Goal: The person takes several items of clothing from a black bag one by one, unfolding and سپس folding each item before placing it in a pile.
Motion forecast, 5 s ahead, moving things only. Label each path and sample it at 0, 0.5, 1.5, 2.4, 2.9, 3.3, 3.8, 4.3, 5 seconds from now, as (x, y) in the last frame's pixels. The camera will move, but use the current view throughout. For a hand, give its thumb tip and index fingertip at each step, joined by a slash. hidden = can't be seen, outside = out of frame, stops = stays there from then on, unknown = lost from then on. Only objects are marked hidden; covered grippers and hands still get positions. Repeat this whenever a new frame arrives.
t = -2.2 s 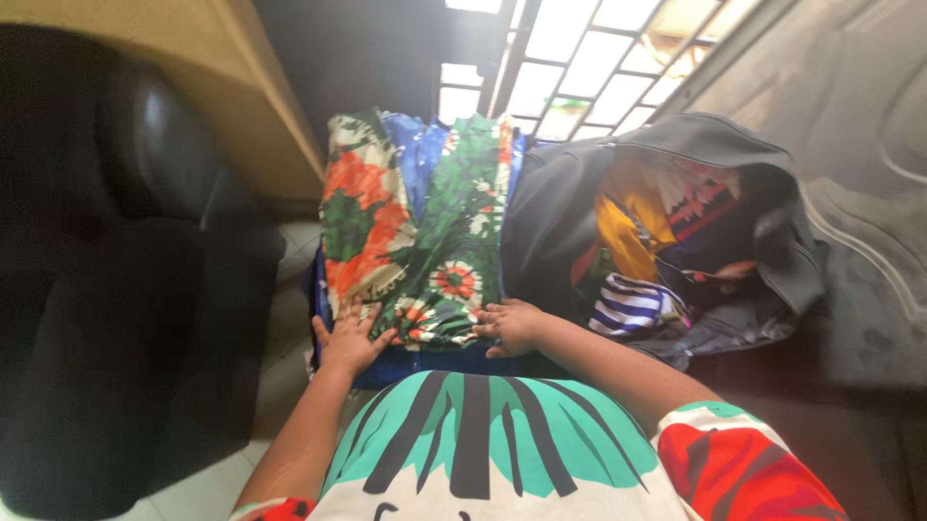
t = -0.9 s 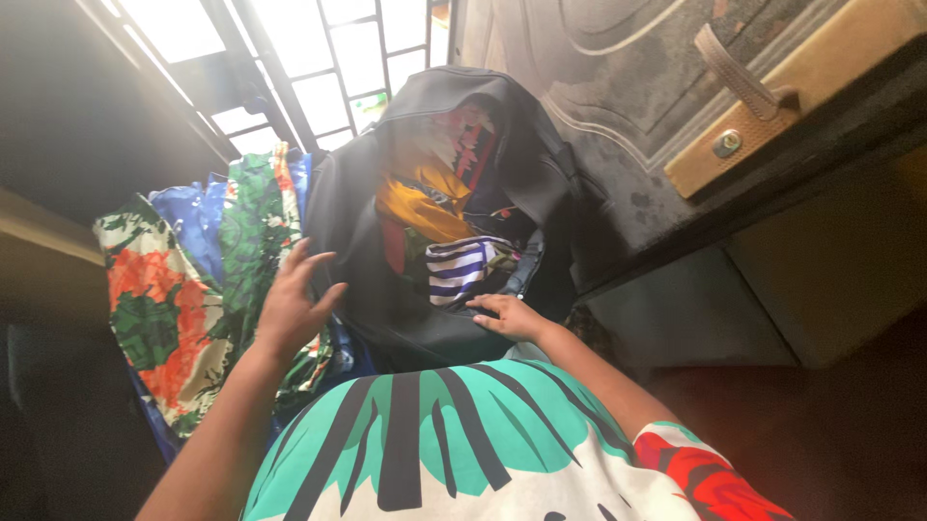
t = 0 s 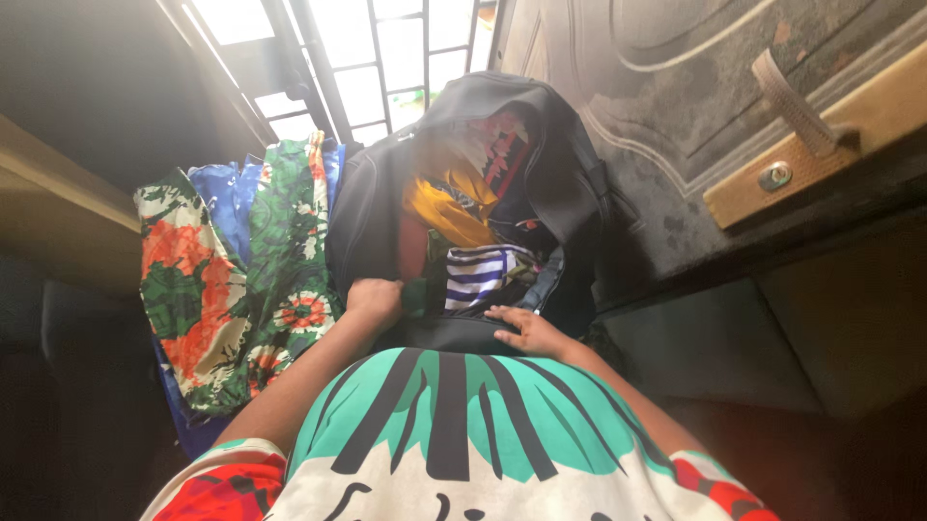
teal lace-trimmed top: (414, 297) (417, 268) (377, 263) (399, 258) (406, 257) (345, 246) (386, 264) (311, 263) (367, 289)
left hand: (404, 302)/(398, 296) (392, 267)/(406, 255) (320, 274)/(326, 264) (111, 253)/(150, 237) (182, 226)/(206, 207) (454, 296)/(451, 237) (354, 268)/(361, 230) (104, 229)/(137, 212) (251, 283)/(263, 273)
right hand: (496, 338)/(487, 314) (504, 342)/(493, 317) (474, 288)/(489, 290) (680, 225)/(703, 225) (643, 228)/(660, 196) (465, 289)/(444, 240) (453, 321)/(437, 299) (462, 308)/(448, 285) (469, 305)/(446, 270)

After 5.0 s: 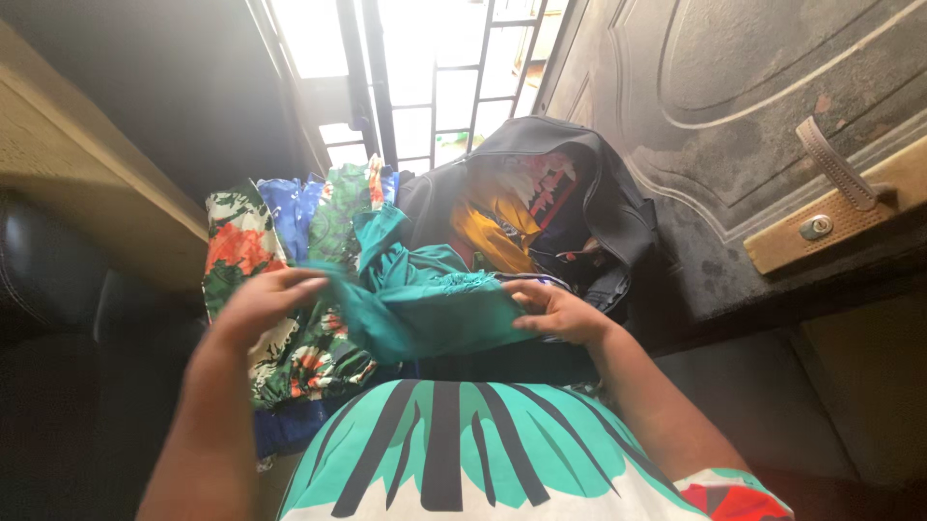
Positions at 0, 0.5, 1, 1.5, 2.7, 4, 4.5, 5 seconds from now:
teal lace-trimmed top: (423, 301) (446, 307) (431, 310) (431, 295) (395, 302) (480, 314) (455, 334) (432, 322)
left hand: (321, 285)/(328, 277) (432, 296)/(439, 275) (356, 343)/(371, 316) (351, 377)/(364, 327) (343, 371)/(346, 342) (398, 277)/(392, 260) (346, 317)/(351, 297) (363, 289)/(359, 275)
right hand: (517, 326)/(497, 291) (512, 335)/(510, 309) (539, 351)/(531, 330) (590, 272)/(582, 263) (480, 305)/(470, 295) (587, 280)/(590, 256) (574, 293)/(564, 297) (496, 344)/(505, 297)

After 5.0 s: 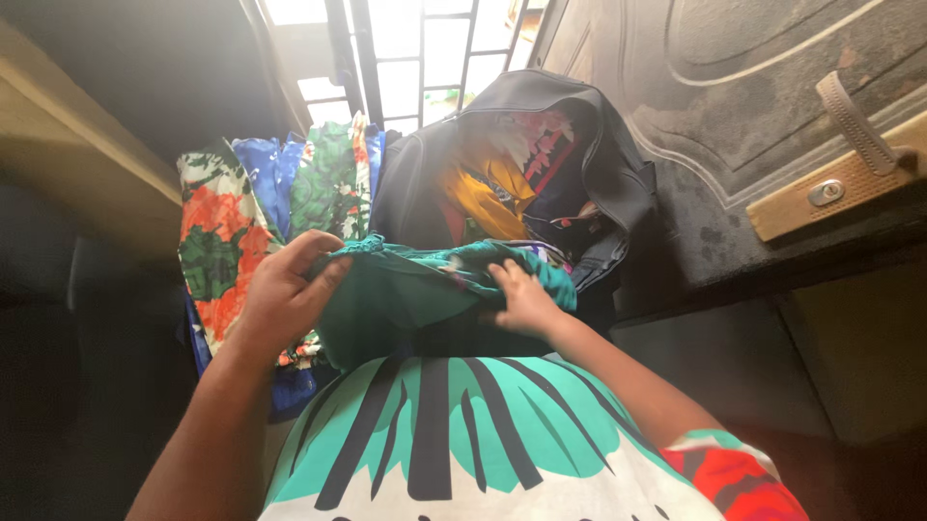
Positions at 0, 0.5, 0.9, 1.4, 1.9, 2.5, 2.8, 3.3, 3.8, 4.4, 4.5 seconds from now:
teal lace-trimmed top: (420, 294) (419, 297) (446, 286) (447, 301) (473, 282) (409, 301) (388, 310) (342, 323) (242, 340) (137, 93) (123, 53)
left hand: (344, 262)/(340, 246) (302, 274)/(300, 263) (404, 302)/(408, 285) (448, 289)/(456, 275) (383, 295)/(378, 265) (287, 360)/(296, 335) (292, 361)/(290, 347) (212, 359)/(216, 353) (47, 375)/(64, 362) outside outside
right hand: (486, 315)/(495, 267) (532, 259)/(531, 240) (502, 250)/(518, 241) (500, 286)/(497, 269) (600, 216)/(593, 203) (527, 299)/(506, 275) (486, 289)/(469, 263) (442, 283)/(425, 268) (372, 291)/(351, 282) (317, 9)/outside outside

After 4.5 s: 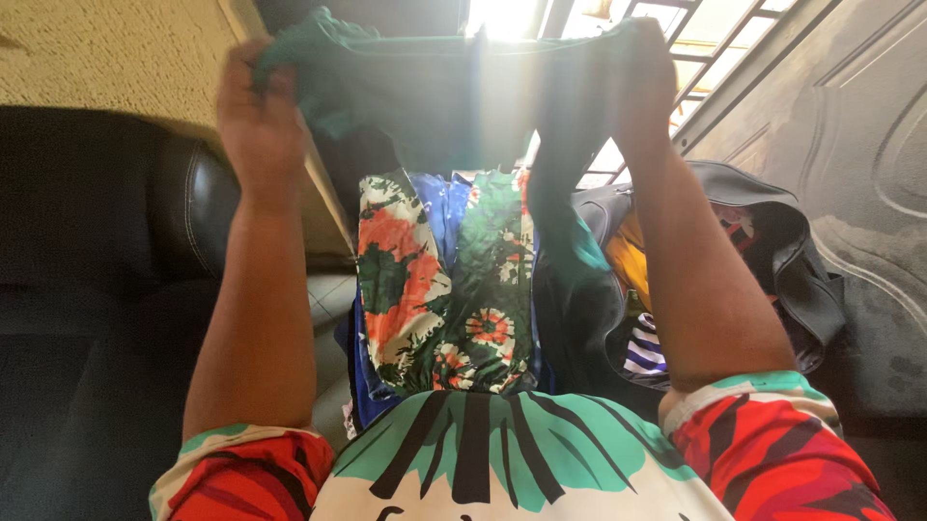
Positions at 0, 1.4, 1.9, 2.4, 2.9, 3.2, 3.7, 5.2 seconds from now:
teal lace-trimmed top: (456, 104) (458, 254) (442, 102) (458, 195) (466, 220) (473, 243) (476, 269) (449, 291)
left hand: (290, 75)/(290, 61) (333, 337)/(327, 331) (308, 59)/(308, 34) (352, 255)/(358, 237) (362, 287)/(362, 271) (368, 333)/(370, 315) (374, 370)/(377, 358) (355, 354)/(320, 337)
right hand: (609, 59)/(608, 59) (593, 278)/(592, 273) (635, 54)/(627, 45) (589, 250)/(575, 234) (600, 266)/(585, 249) (592, 312)/(575, 297) (585, 342)/(582, 336) (540, 306)/(538, 281)

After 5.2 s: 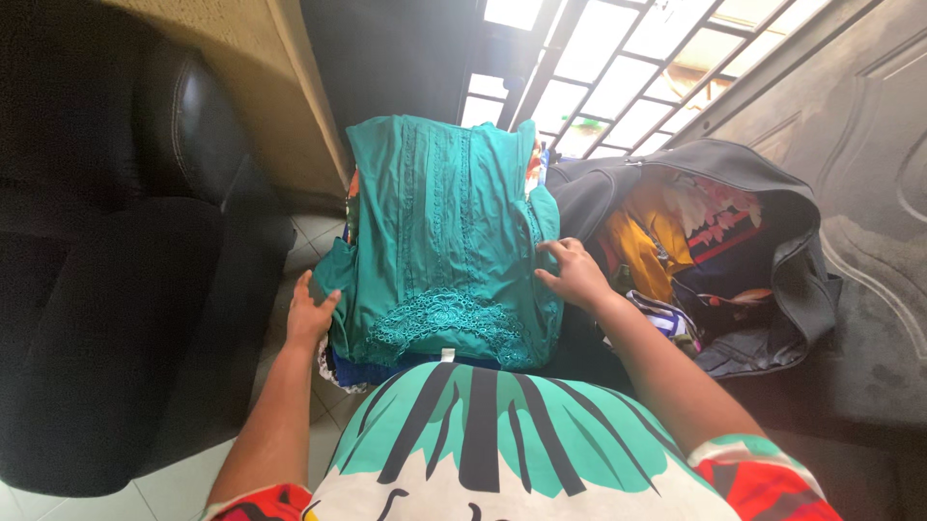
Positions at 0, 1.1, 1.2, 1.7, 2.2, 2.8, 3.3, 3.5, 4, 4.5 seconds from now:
left hand: (338, 294)/(303, 271) (410, 292)/(414, 277) (408, 301)/(408, 287) (384, 350)/(399, 327) (386, 330)/(384, 320) (367, 327)/(341, 298) (360, 360)/(335, 311) (378, 333)/(380, 291) (405, 334)/(384, 299) (402, 334)/(384, 297)
right hand: (537, 273)/(540, 247) (542, 287)/(536, 268) (549, 289)/(534, 270) (528, 240)/(520, 200) (511, 346)/(473, 317) (507, 343)/(487, 326) (510, 354)/(491, 344) (509, 359)/(486, 346) (520, 325)/(490, 303) (665, 514)/(654, 502)

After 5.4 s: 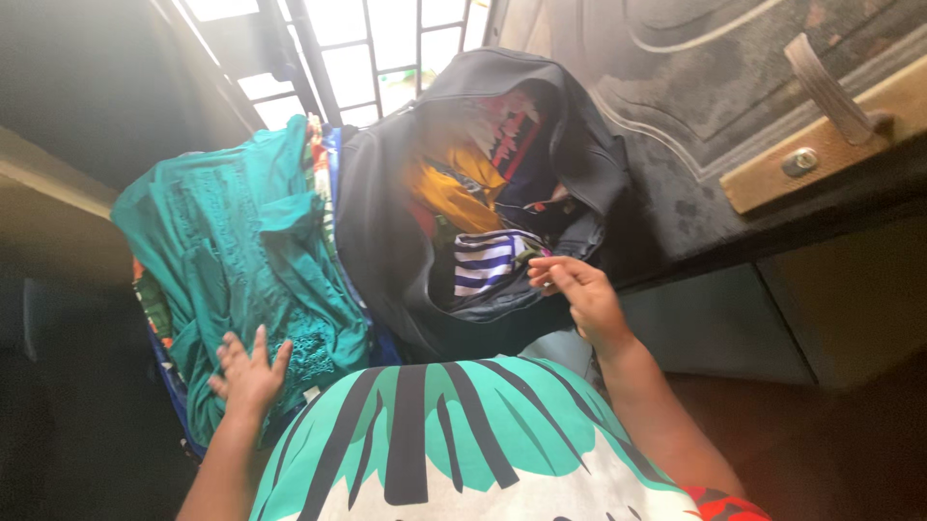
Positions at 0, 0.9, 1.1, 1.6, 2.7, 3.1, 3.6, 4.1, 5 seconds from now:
mustard yellow garment: (455, 185) (455, 185) (458, 195) (456, 208) (422, 233) (383, 246) (351, 250) (433, 260) (475, 286)
left hand: (290, 346)/(260, 328) (419, 292)/(408, 290) (431, 244)/(429, 239) (424, 252)/(431, 232) (421, 288)/(409, 295) (275, 249)/(295, 249) (215, 252)/(231, 228) (415, 289)/(415, 244) (354, 293)/(353, 290)
right hand: (554, 269)/(535, 265) (536, 344)/(518, 322) (542, 344)/(524, 330) (546, 344)/(527, 330) (540, 341)/(526, 322) (547, 339)/(518, 314) (540, 319)/(513, 299) (465, 247)/(448, 237) (621, 330)/(620, 319)

